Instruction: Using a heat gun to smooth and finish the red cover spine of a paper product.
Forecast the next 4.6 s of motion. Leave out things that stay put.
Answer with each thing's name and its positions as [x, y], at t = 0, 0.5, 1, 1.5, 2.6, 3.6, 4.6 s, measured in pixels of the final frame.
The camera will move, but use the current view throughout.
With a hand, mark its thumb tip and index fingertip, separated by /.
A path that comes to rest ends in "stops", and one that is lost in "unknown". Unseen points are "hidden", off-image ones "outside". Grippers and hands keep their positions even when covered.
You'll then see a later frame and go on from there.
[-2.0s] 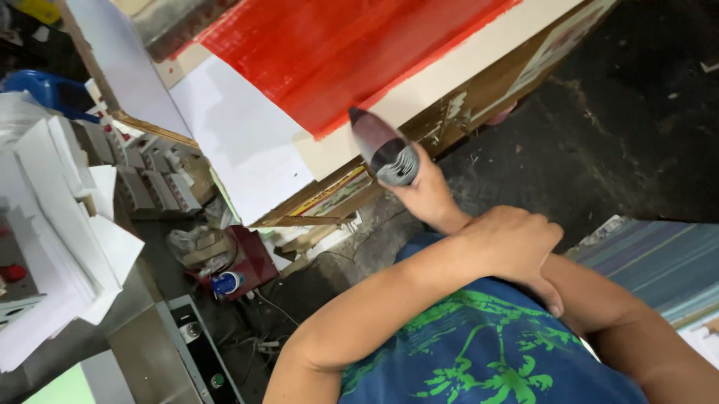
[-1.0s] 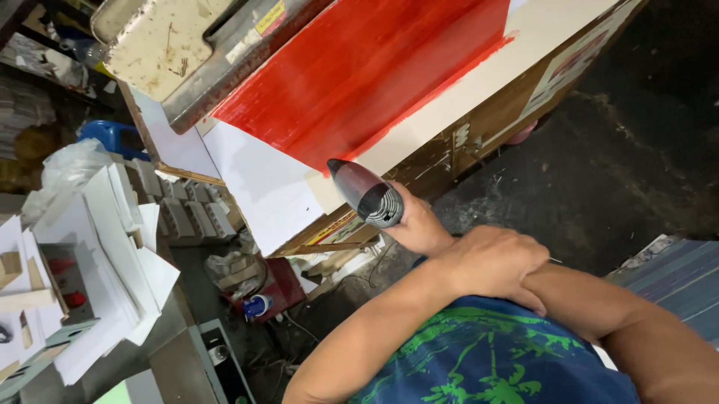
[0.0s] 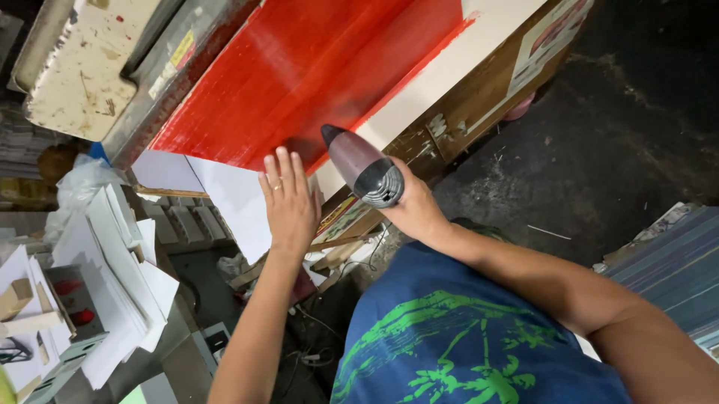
gray and black heat gun: [363, 167] [404, 135] [470, 89] [456, 91] [310, 165] [351, 104] outside
left hand: [315, 186]/[294, 156] [301, 200]/[296, 163] [344, 153]/[337, 118] [340, 159]/[342, 125] [269, 213]/[248, 207] [269, 216]/[247, 209] [274, 229]/[258, 223]
right hand: [371, 199]/[385, 156] [403, 173]/[420, 132] [449, 132]/[480, 97] [444, 130]/[470, 95] [322, 203]/[322, 156] [339, 156]/[362, 111] [450, 48]/[466, 42]

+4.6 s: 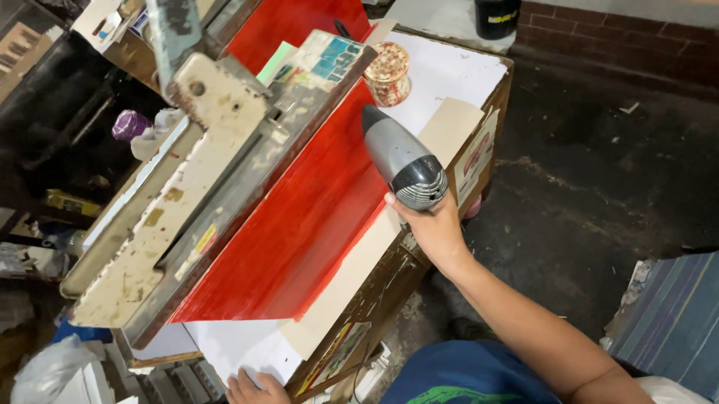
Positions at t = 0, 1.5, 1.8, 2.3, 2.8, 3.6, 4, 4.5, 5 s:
gray and black heat gun: [404, 159] [432, 175] [433, 182] [415, 199] [357, 261] [309, 324] [288, 326] [255, 320] [297, 263]
left hand: [260, 371]/[241, 368] [262, 363]/[242, 358] [257, 364]/[239, 359] [254, 361]/[231, 356] [240, 358]/[217, 355] [241, 362]/[217, 357] [241, 360]/[217, 356] [247, 357]/[224, 352] [250, 356]/[228, 350]
right hand: [390, 197]/[400, 188] [416, 198]/[421, 189] [419, 205]/[428, 190] [404, 225]/[412, 209] [359, 291]/[365, 271] [317, 355]/[317, 319] [295, 364]/[299, 327] [260, 365]/[268, 329] [296, 311]/[306, 276]

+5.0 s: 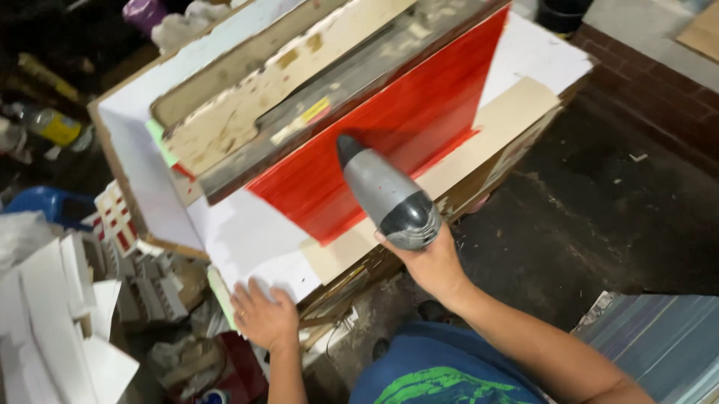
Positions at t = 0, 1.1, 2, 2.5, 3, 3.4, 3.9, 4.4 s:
gray and black heat gun: [389, 193] [518, 87] [468, 139] [374, 214] [342, 245] [403, 195] [483, 133] [503, 129]
right hand: [378, 239]/[392, 209] [483, 119]/[491, 113] [447, 173]/[457, 162] [370, 255]/[383, 233] [348, 282]/[354, 236] [393, 237]/[409, 210] [456, 171]/[468, 156] [478, 159]/[489, 148]

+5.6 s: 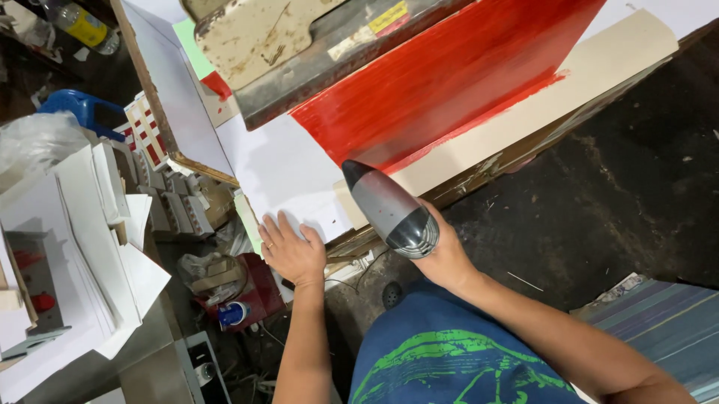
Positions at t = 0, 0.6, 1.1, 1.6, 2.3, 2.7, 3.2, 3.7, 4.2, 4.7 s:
gray and black heat gun: [392, 211] [470, 176] [552, 122] [570, 121] [437, 196] [400, 215] [415, 205] [476, 183] [544, 149] [581, 127]
left hand: [303, 226]/[279, 213] [301, 228]/[278, 214] [298, 229]/[276, 215] [295, 228]/[275, 215] [298, 224]/[275, 211] [300, 226]/[276, 213] [302, 226]/[277, 212] [315, 228]/[292, 216] [378, 178]/[390, 172] [373, 170]/[375, 159]
right hand: [400, 242]/[412, 200] [449, 214]/[474, 184] [519, 154]/[541, 142] [538, 149]/[559, 137] [432, 227]/[451, 198] [400, 245]/[411, 210] [411, 236]/[422, 207] [466, 210]/[482, 188] [522, 177]/[538, 159] [551, 154]/[567, 143]

